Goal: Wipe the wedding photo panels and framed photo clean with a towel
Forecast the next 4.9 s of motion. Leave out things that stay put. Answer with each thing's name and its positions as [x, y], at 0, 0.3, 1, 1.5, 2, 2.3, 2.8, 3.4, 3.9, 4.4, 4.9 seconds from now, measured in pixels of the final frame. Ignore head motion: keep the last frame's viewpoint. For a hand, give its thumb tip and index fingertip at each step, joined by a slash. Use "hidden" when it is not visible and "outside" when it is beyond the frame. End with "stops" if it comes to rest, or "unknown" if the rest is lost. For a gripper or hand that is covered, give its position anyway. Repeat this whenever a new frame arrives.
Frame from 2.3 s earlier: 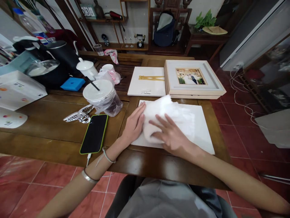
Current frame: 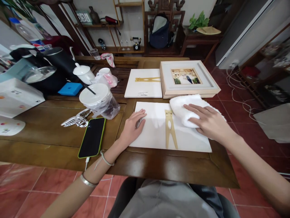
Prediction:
white towel: [193, 110] [191, 113] [212, 119] [187, 115] [203, 146] [191, 109] [188, 127] [189, 118] [177, 121] [194, 135] [174, 111]
right hand: [199, 123]/[190, 123] [197, 129]/[185, 127] [224, 129]/[218, 135] [192, 134]/[182, 129] [231, 163]/[207, 151] [197, 120]/[188, 118] [194, 151]/[178, 145] [189, 127]/[189, 129] [180, 142]/[167, 139] [198, 135]/[206, 144] [168, 127]/[158, 121]

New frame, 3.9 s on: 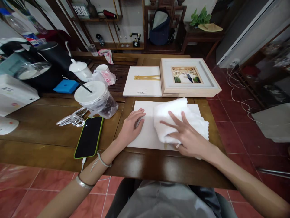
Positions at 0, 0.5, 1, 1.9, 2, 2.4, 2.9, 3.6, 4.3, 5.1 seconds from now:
white towel: [177, 121] [194, 136] [174, 111] [176, 108] [171, 111] [169, 133] [195, 123] [158, 138] [151, 100] [219, 99]
left hand: [144, 120]/[148, 115] [144, 120]/[148, 115] [144, 120]/[148, 115] [144, 120]/[147, 114] [144, 119]/[147, 114] [142, 118]/[146, 112] [143, 118]/[147, 113] [137, 115]/[143, 109] [143, 119]/[148, 116] [143, 119]/[148, 115]
right hand: [180, 142]/[166, 139] [198, 136]/[206, 145] [167, 127]/[157, 120] [177, 121]/[169, 118] [167, 124]/[156, 117] [166, 162]/[154, 155] [200, 134]/[206, 145] [164, 165]/[149, 162] [169, 113]/[155, 112] unknown

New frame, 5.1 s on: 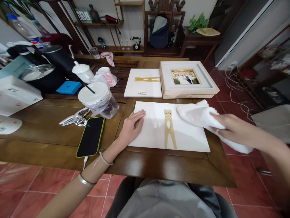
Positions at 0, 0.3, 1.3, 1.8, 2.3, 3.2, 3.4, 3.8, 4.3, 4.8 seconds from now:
white towel: [216, 100] [242, 100] hidden [179, 112] [181, 156] [172, 114] [172, 133] [169, 172] [182, 102] [165, 111]

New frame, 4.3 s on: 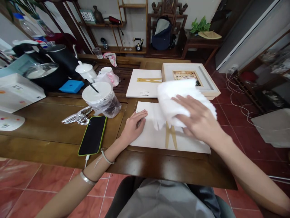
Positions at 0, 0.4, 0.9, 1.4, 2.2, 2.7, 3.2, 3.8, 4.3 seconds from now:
white towel: [184, 103] [166, 112] [168, 139] [162, 123] [152, 105] [171, 117] [192, 131] [193, 112] [201, 151]
left hand: [145, 119]/[150, 115] [145, 118]/[149, 114] [145, 119]/[150, 115] [143, 116]/[146, 108] [145, 120]/[150, 118] stops
right hand: [183, 121]/[174, 121] [162, 131]/[153, 126] [167, 161]/[156, 157] [156, 144]/[146, 138] [160, 115]/[147, 112] unknown

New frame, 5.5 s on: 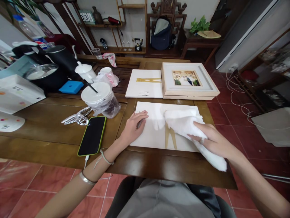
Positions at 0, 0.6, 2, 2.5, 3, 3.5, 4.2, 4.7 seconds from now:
white towel: [190, 128] [180, 126] [176, 151] [176, 118] [175, 149] [179, 115] [176, 139] [159, 131]
left hand: [145, 120]/[150, 118] [145, 120]/[150, 118] [145, 121]/[150, 117] [145, 120]/[149, 113] [145, 120]/[149, 112] [145, 118]/[148, 112] [144, 118]/[147, 112] [141, 116]/[145, 108]
right hand: [196, 136]/[187, 131] [190, 147]/[175, 143] [196, 178]/[170, 171] [172, 122]/[164, 115] [189, 172]/[168, 170] [177, 122]/[167, 117] [196, 158]/[175, 155] [158, 153]/[145, 146]

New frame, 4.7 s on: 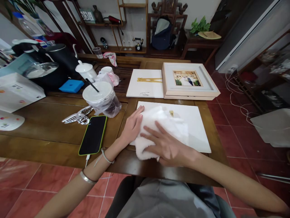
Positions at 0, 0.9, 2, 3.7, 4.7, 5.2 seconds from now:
white towel: [159, 130] [163, 110] [211, 133] [242, 168] [208, 121] [200, 136]
large wedding photo panel with white back and gold stand: [170, 126] [170, 126] [170, 126] [226, 95] [155, 143] [141, 147]
left hand: [142, 115]/[146, 108] [146, 120]/[149, 112] [142, 120]/[140, 110] [148, 134]/[143, 112] [137, 138]/[134, 128] [124, 142]/[121, 133]
right hand: [158, 152]/[146, 146] [160, 111]/[163, 109] [211, 136]/[211, 138] [221, 140]/[227, 148] [212, 135]/[207, 139] [150, 104]/[146, 84]

